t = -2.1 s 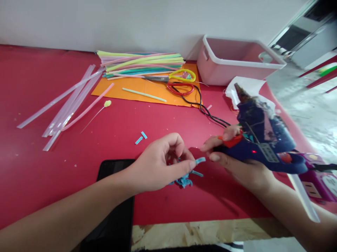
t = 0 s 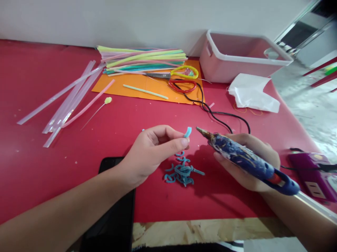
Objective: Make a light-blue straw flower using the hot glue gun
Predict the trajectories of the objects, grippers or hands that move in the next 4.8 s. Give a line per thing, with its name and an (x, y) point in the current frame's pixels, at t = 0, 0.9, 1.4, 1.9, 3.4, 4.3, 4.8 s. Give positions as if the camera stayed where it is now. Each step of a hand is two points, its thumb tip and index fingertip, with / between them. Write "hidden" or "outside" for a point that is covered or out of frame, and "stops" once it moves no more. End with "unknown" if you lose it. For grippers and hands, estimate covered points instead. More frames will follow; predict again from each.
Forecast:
blue hot glue gun: (247, 161) (238, 161) (237, 164) (241, 164) (246, 163) (245, 167) (249, 169)
short light-blue straw piece: (188, 133) (187, 133) (189, 134) (191, 133) (193, 138) stops
left hand: (189, 143)/(181, 145) (189, 140)/(184, 143) (189, 141)/(186, 145) stops
right hand: (219, 155)/(223, 150) (219, 156)/(221, 151) (220, 159)/(219, 155) (220, 159)/(222, 155) (222, 159)/(225, 150) (218, 161)/(222, 156) (223, 158)/(226, 156)

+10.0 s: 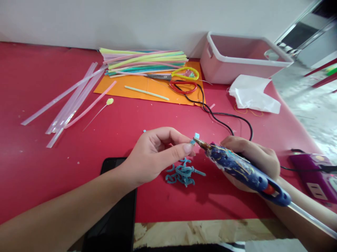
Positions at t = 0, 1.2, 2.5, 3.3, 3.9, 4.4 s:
blue hot glue gun: (243, 172) (242, 173) (252, 173) (248, 172) (245, 173) (244, 172)
right hand: (220, 159)/(223, 156) (221, 161)/(222, 159) (227, 159)/(231, 160) (223, 157)/(227, 157) stops

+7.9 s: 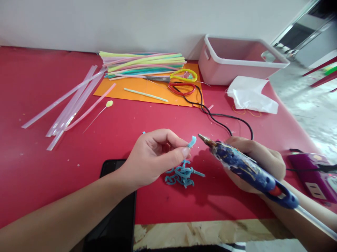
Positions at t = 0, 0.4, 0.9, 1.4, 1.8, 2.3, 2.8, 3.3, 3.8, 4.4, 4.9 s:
blue hot glue gun: (249, 171) (244, 170) (244, 171) (243, 177) (243, 172) (248, 176) (215, 137) stops
short light-blue straw piece: (192, 142) (193, 144) (192, 144) (193, 142) (191, 145) (193, 143) (203, 158) (209, 169) (208, 188) (209, 174) (213, 182)
left hand: (190, 151)/(183, 151) (191, 153)/(186, 153) (192, 153)/(184, 152) (192, 153)/(183, 152) (192, 152)/(185, 152) (191, 152)/(184, 153) (193, 161)/(198, 162) (200, 171)/(202, 173) (197, 178)/(209, 191) (200, 178)/(208, 173) (206, 180)/(210, 183)
right hand: (225, 156)/(228, 157) (223, 158)/(224, 158) (223, 160)/(223, 158) (223, 163)/(225, 162) (222, 158)/(224, 158) (227, 162)/(226, 160) (234, 139)/(218, 128) (206, 173)/(208, 170) (208, 196)/(213, 194) (213, 167)/(214, 176) (216, 174)/(216, 184)

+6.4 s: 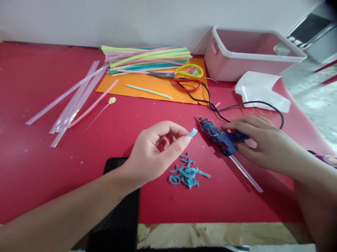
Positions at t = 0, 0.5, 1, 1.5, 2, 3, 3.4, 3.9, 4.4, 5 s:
blue hot glue gun: (220, 138) (267, 150) (246, 169) (244, 169) (242, 169) (243, 171) (243, 172) (243, 174) (250, 172) (246, 175)
left hand: (188, 139)/(186, 142) (189, 137)/(188, 141) (195, 139)/(191, 144) (196, 142)/(194, 144) (194, 139)/(188, 144) (192, 142)/(184, 149) (191, 142)/(180, 148) (193, 143)/(181, 150) (193, 143)/(183, 149) (192, 145)/(183, 150)
right hand: (237, 139)/(223, 129) (237, 150)/(242, 143) (238, 162)/(228, 153) (238, 164)/(228, 154) (236, 168)/(228, 156) (238, 164)/(228, 156) (241, 168)/(227, 158) (238, 167)/(226, 158) (244, 168)/(230, 158) (240, 166)/(229, 159)

